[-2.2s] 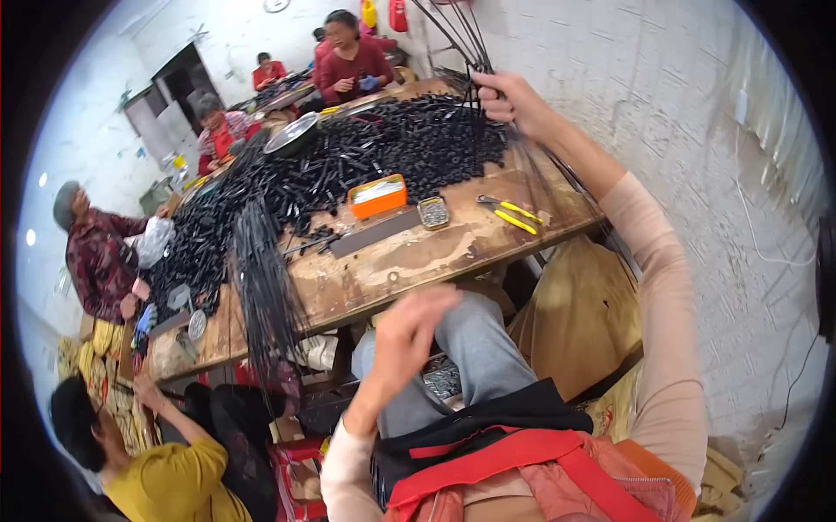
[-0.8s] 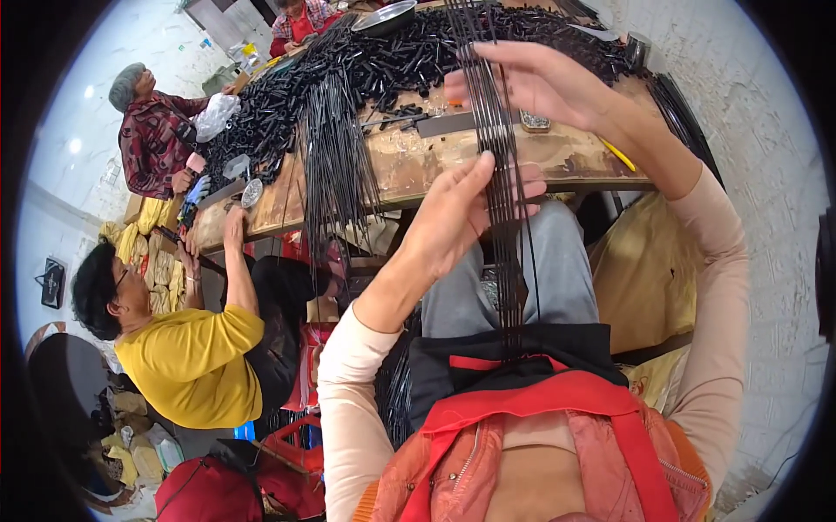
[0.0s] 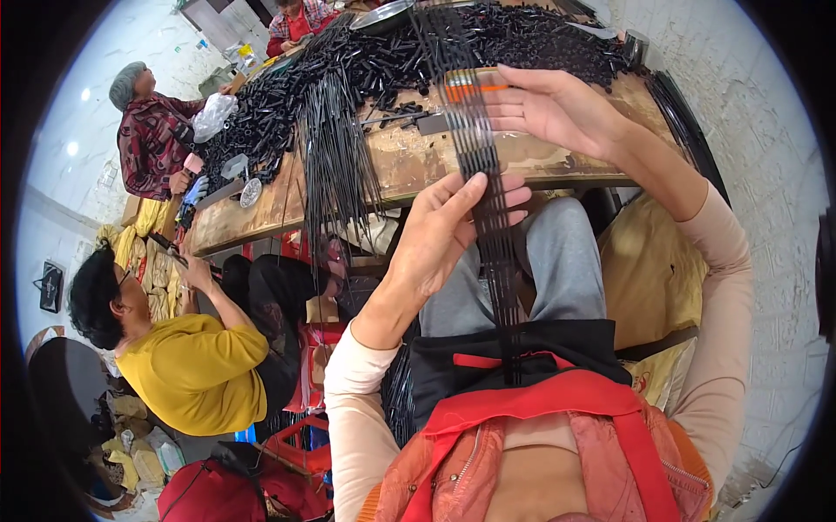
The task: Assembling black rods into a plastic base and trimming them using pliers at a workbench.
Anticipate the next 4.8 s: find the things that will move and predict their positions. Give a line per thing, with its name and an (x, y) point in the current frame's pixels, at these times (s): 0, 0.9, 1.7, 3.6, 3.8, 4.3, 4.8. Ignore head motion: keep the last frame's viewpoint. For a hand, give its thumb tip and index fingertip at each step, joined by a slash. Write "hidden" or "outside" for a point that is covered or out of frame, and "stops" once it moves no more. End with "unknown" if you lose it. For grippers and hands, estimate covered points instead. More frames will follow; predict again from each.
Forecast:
bundle of thin black rods: (483, 183) (460, 189) (463, 190) (491, 151) (493, 196) (481, 174) (468, 135)
left hand: (483, 173)/(506, 171) (481, 190)/(480, 170) (498, 187)/(482, 167) (468, 144)/(508, 150) (449, 159)/(497, 163) (446, 171)/(449, 155) (468, 146)/(470, 130)
right hand: (501, 72)/(464, 88) (532, 148)/(488, 120) (538, 167)/(494, 139) (467, 89)/(440, 97) (483, 220)/(472, 218) (467, 188)/(457, 188) (486, 171)/(475, 153)

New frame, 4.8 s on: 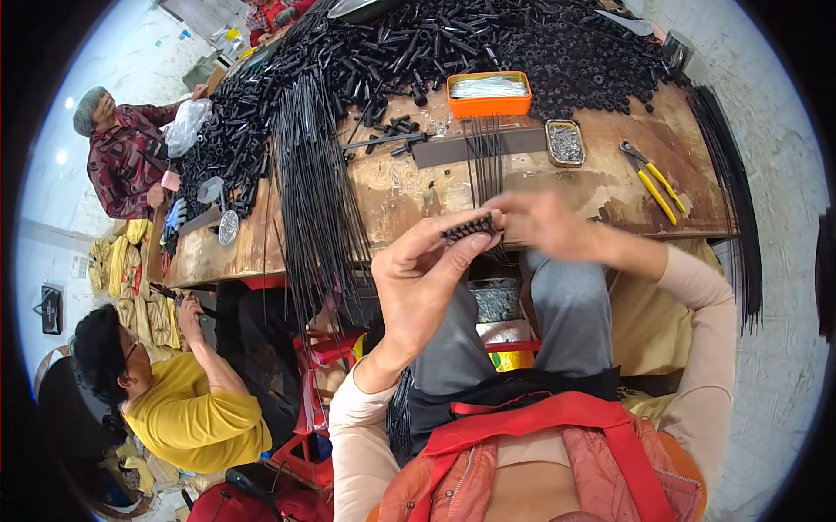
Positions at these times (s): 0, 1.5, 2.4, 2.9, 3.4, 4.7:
bundle of thin black rods: (481, 224) (495, 211) (486, 222) (488, 229) (490, 238) (493, 190)
thin silver wire: hidden (488, 57) (510, 184) (504, 185) (504, 199) (534, 259)
left hand: (479, 243)/(483, 215) (509, 238)/(510, 194) (493, 197)/(496, 169) (491, 195)/(495, 170) (496, 206)/(500, 176) (507, 259)/(524, 202)
right hand: (498, 234)/(486, 207) (485, 84)/(486, 84) (553, 192)/(513, 172) (556, 213)/(508, 185) (538, 202)/(516, 188) (490, 88)/(486, 83)

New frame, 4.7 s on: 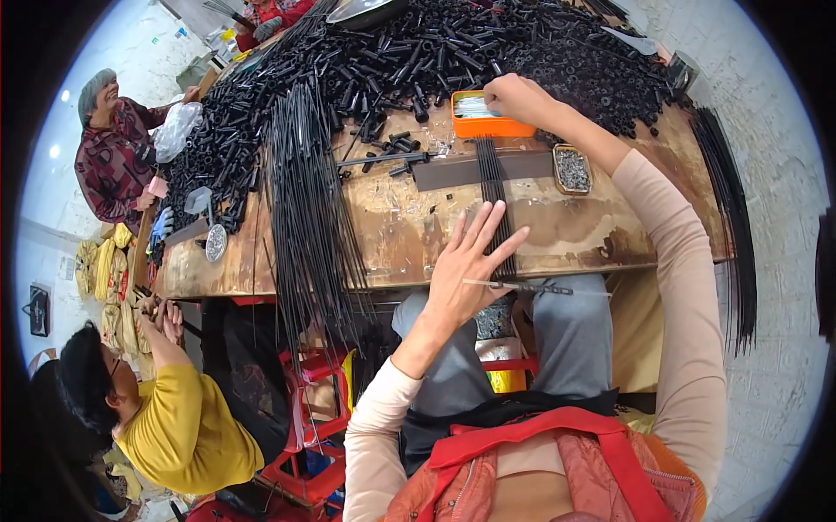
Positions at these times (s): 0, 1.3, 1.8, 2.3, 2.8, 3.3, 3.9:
bundle of thin black rods: (495, 215) (494, 216) (491, 212) (490, 211) (490, 211) (490, 210) (500, 286)
thin silver wire: (536, 287) (527, 292) (535, 272) (542, 270) (549, 269) (556, 267) (512, 439)
thin silver wire: hidden (500, 138) (489, 138) (484, 139) (486, 138) (474, 138) (481, 157)
right hand: (493, 104)/(488, 99) (518, 144)/(507, 134) (510, 141)/(502, 136) (502, 140)/(497, 134) (517, 137)/(512, 129) (492, 132)/(488, 125) (496, 103)/(486, 99)

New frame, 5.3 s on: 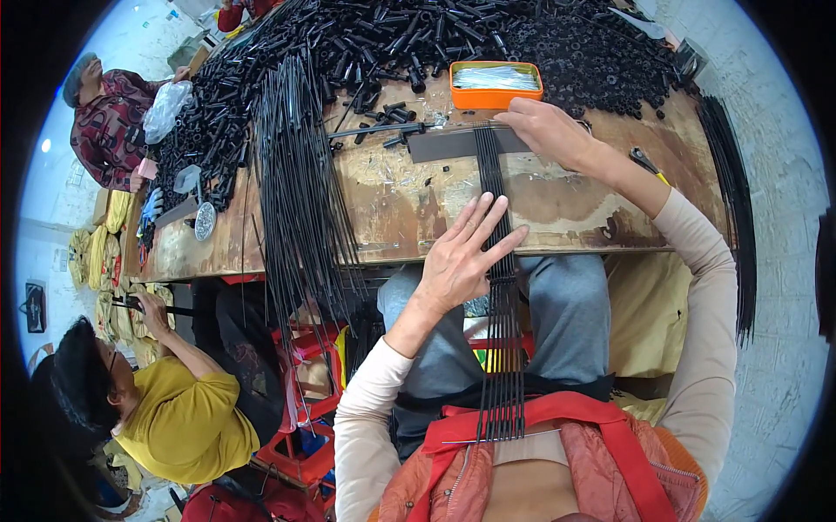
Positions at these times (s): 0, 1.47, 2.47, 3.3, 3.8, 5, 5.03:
bundle of thin black rods: (502, 268) (501, 269) (571, 252) (569, 334) (509, 314) (516, 289) (514, 292)
thin silver wire: (478, 128) (477, 129) hidden (538, 410) hidden hidden hidden
left hand: (478, 265)/(527, 229) (477, 267)/(528, 229) (526, 243)/(552, 265) (571, 325)/(573, 291) (519, 367)/(519, 358) (527, 308)/(531, 277) (527, 306)/(532, 277)
right hand: (519, 128)/(500, 118) (520, 119)/(514, 111) (680, 116)/(605, 120) (686, 172)/(631, 270) (518, 309)/(495, 326) (594, 211)/(595, 205) (590, 217)/(591, 209)

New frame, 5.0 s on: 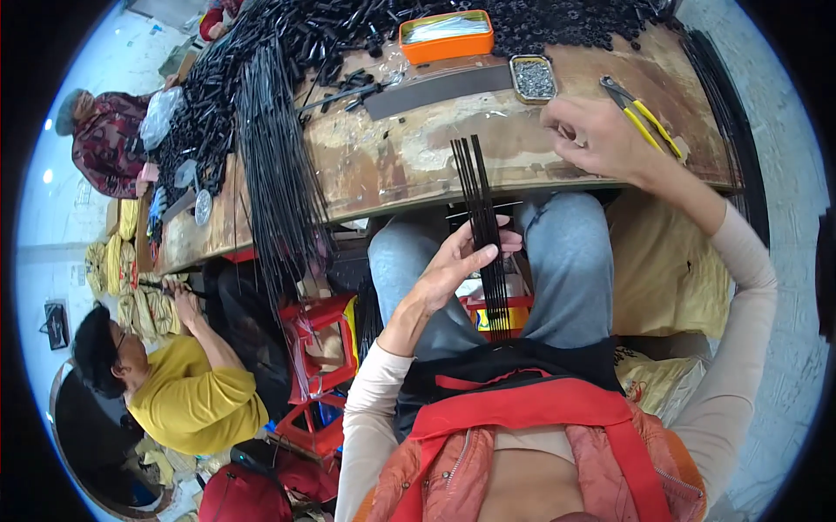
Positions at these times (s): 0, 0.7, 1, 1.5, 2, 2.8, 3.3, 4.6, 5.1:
bundle of thin black rods: (485, 235) (483, 326) (485, 350) (482, 349) (483, 354) (482, 356) (485, 348) (501, 299) (501, 301)
thin silver wire: hidden (474, 269) (473, 282) (463, 282) (471, 288) (476, 291) (483, 276) (491, 249) (491, 251)
thin silver wire: hidden (490, 267) (491, 290) (482, 284) (483, 291) (480, 282) (477, 268) (487, 243) (488, 244)
black plastic tube sleeve: hidden hidden hidden hidden hidden hidden hidden (359, 60) (392, 47)
left hand: (496, 247)/(507, 220) (489, 297)/(494, 271) (492, 308)/(495, 275) (487, 306)/(489, 276) (493, 312)/(494, 284) (495, 316)/(497, 285) (496, 306)/(500, 273) (366, 53)/(359, 43) (388, 52)/(388, 40)
right hand: (559, 148)/(558, 140) (532, 306)/(528, 299) (536, 297)/(515, 285) (532, 293)/(498, 278) (529, 293)/(503, 285) (526, 301)/(515, 285) (554, 287)/(545, 271) (493, 300)/(486, 296) (493, 304)/(484, 300)

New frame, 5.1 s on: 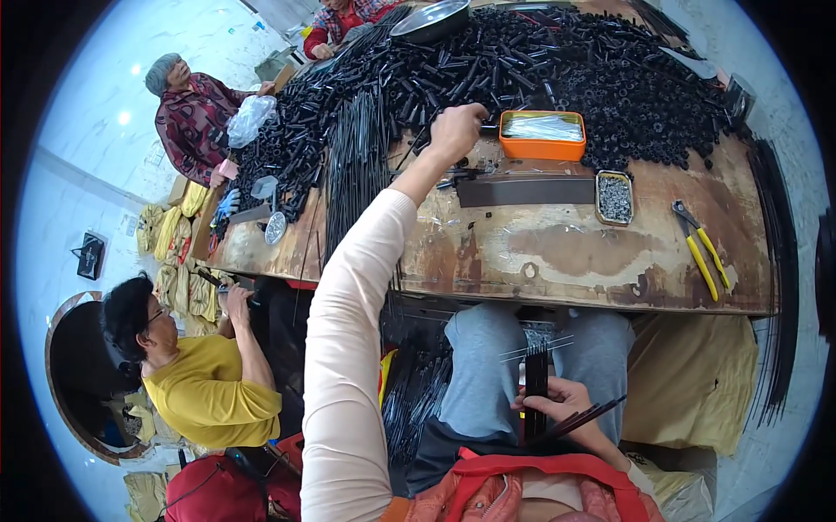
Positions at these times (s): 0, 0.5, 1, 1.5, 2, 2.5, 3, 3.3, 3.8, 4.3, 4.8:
bundle of thin black rods: (536, 398) (533, 396) (528, 400) (519, 435) (514, 449) (511, 450) (512, 450) (512, 450) (511, 451) stops
thin silver wire: (538, 351) (533, 351) (530, 357) (519, 373) (519, 388) (520, 387) (522, 388) (522, 387) (521, 387) (515, 398) (514, 395)
thin silver wire: (537, 345) (531, 344) (528, 350) (517, 365) (518, 381) (519, 380) (522, 379) (521, 379) (516, 380) (513, 390) (512, 388)
slim black plastic piece: hidden hidden hidden (469, 343) (468, 372) (475, 375) (479, 378) (480, 381) (481, 387) (479, 392) (490, 386)
black plastic tube sleeve: (485, 127) (474, 178) (457, 252) (433, 347) (430, 374) (435, 388) (437, 389) (437, 391) (437, 395) (435, 411) (449, 405)
left hand: (481, 132)/(482, 119) (404, 123)/(400, 111) (437, 139)/(425, 132) (455, 330)/(463, 329) (450, 366)/(460, 363) (471, 386)/(480, 375) (475, 390)/(480, 377) (476, 393)/(482, 382) (474, 398)/(481, 385) (477, 415)/(482, 386) (477, 409)/(497, 380)
right hand: (527, 400)/(521, 394) (525, 403)/(518, 394) (518, 405)/(515, 399) (509, 432)/(507, 422) (503, 444)/(502, 434) (503, 444)/(501, 433) (504, 445)/(503, 434) (504, 444)/(503, 433) (500, 445)/(501, 435) (498, 441)/(499, 430) (503, 438)/(498, 426)

